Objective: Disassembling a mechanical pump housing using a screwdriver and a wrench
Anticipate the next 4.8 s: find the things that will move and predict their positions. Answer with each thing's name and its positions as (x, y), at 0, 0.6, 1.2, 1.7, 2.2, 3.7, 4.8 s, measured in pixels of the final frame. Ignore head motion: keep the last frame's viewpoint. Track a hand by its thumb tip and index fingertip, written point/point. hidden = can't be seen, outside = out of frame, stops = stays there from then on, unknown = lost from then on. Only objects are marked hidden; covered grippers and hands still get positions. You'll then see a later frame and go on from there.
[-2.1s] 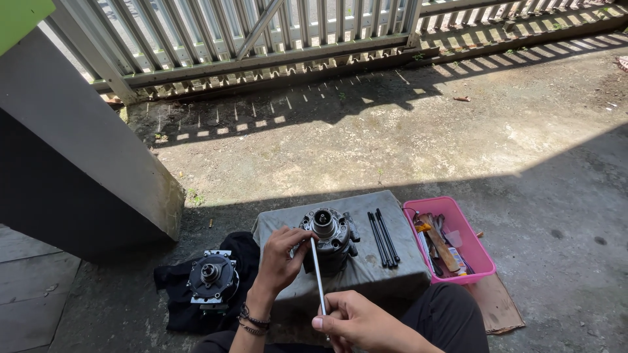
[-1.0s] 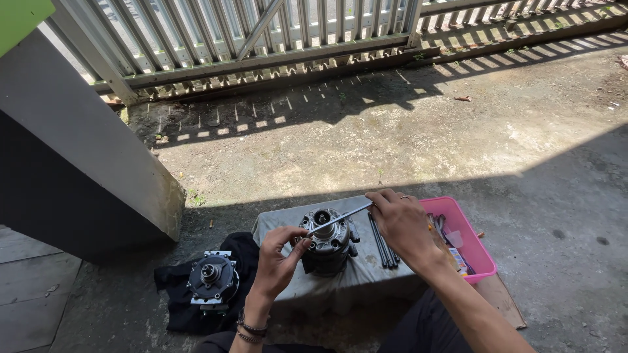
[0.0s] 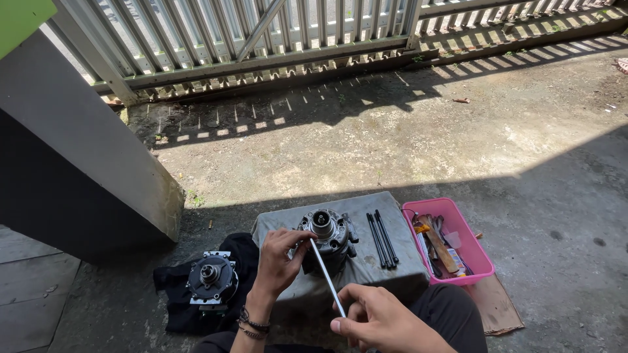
long silver L-shaped hex wrench: (328, 278) (319, 284) (306, 282) (346, 265) (342, 219) (367, 241) (367, 241)
flat brown wooden stick: (439, 245) (439, 245) (439, 245) (439, 245) (439, 245) (439, 245) (438, 232)
left hand: (310, 245)/(318, 236) (308, 247)/(317, 240) (307, 247)/(317, 242) (313, 245)/(318, 240) (320, 244)/(319, 236) (401, 255)/(401, 243) (398, 256)/(397, 246)
right hand: (337, 327)/(341, 319) (318, 337)/(325, 346) (294, 332)/(294, 352) (373, 295)/(371, 309) (374, 203)/(372, 189) (395, 267)/(403, 278) (450, 255)/(459, 250)

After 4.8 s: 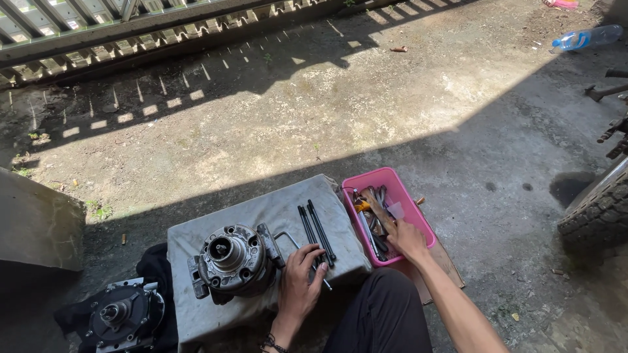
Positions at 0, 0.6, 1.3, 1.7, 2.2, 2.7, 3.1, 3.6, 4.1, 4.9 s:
flat brown wooden stick: (379, 212) (384, 214) (385, 211) (385, 211) (385, 211) (385, 211) (385, 211) (385, 211) (385, 211) (393, 205)
hex key set in yellow holder: (365, 218) (365, 218) (365, 218) (365, 218) (365, 218) (365, 218) (365, 218) (365, 218) (365, 218) (382, 208)
left hand: (325, 265)/(324, 253) (325, 264)/(324, 252) (348, 246)/(350, 233) (345, 232)/(347, 220) stops
right hand: (391, 235)/(400, 228) (401, 225)/(407, 228) (397, 218)/(389, 216) (397, 213)/(387, 208) (392, 208)/(394, 211) (396, 204)/(393, 213) (390, 203)/(384, 193) (397, 208)/(395, 202) (375, 230)/(394, 220) (394, 230)/(407, 212)

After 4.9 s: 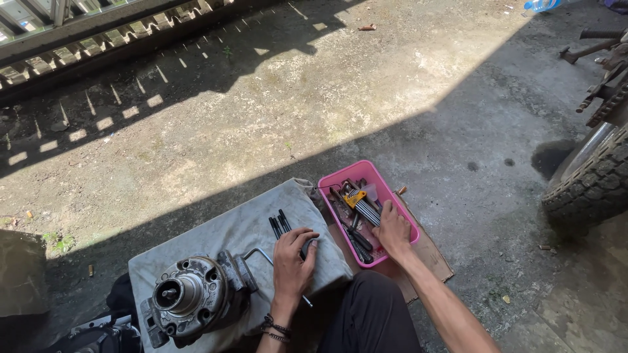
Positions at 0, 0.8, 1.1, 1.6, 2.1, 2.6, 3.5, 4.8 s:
flat brown wooden stick: (372, 203) (376, 213) (376, 213) (374, 204) (383, 215) (374, 212) (372, 214) (371, 200)
right hand: (376, 227)/(388, 207) (354, 239)/(361, 221) (355, 243)/(361, 225) (376, 227)/(380, 216) (376, 223)/(386, 208) (373, 220)/(381, 211) (374, 237)/(382, 222) (389, 216)/(400, 218)

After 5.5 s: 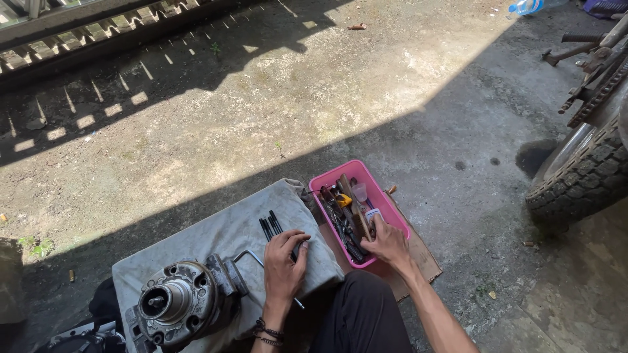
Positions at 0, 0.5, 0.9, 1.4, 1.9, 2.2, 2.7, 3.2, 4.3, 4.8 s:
flat brown wooden stick: (355, 206) (347, 211) (352, 212) (367, 194) (352, 192) (352, 192) (354, 189) (369, 186) (367, 185) (368, 196)
hex key set in yellow holder: (345, 204) (345, 204) (345, 204) (345, 204) (345, 204) (338, 205) (346, 201) (367, 197) (365, 199) (356, 205)
right hand: (364, 239)/(375, 227) (364, 252)/(363, 232) (355, 215)/(370, 208) (365, 215)/(379, 202) (351, 197)/(358, 206) (346, 213)/(349, 211) (340, 211)/(357, 212) (360, 204)/(369, 208) (358, 204)/(369, 211) (375, 201)/(364, 206)

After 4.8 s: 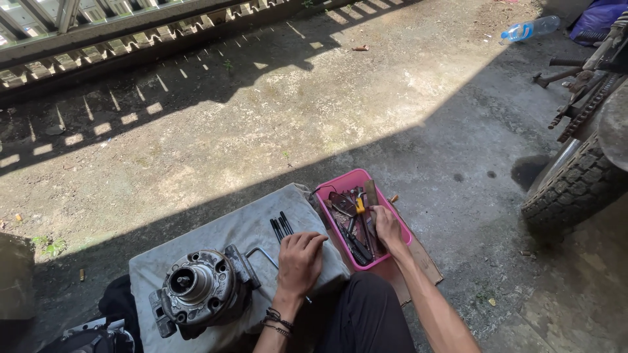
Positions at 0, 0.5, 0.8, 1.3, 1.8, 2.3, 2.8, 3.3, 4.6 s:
flat brown wooden stick: (373, 201) (366, 223) stops
hex key set in yellow holder: (362, 209) (344, 224) stops
small piece of sandpaper: hidden (309, 249) (298, 258) (310, 265) (307, 269) (301, 276) (300, 276) (299, 277) (296, 283)
left hand: (321, 244)/(326, 237) (310, 260)/(310, 244) (293, 267)/(293, 251) (302, 284)/(300, 275) (298, 274)/(297, 264) (298, 272)/(301, 269) (298, 270)/(300, 275) (292, 267)/(299, 272) (290, 267)/(298, 279)
right hand: (379, 206)/(369, 211) (318, 255)/(318, 246) (314, 260)/(307, 251) (324, 256)/(319, 252) (320, 265)/(315, 260) (304, 273)/(301, 265) (305, 274)/(302, 271) (301, 275)/(298, 268) (304, 282)/(298, 280)

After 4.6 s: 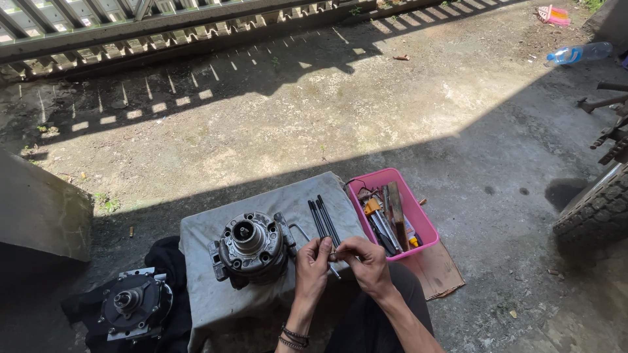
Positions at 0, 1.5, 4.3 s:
small piece of sandpaper: (334, 255) (304, 297) (267, 328)
left hand: (330, 239)/(335, 252) (303, 300)/(310, 300) (265, 328)/(269, 325)
right hand: (340, 255)/(336, 252) (339, 242)/(338, 236) (313, 282)/(313, 269)

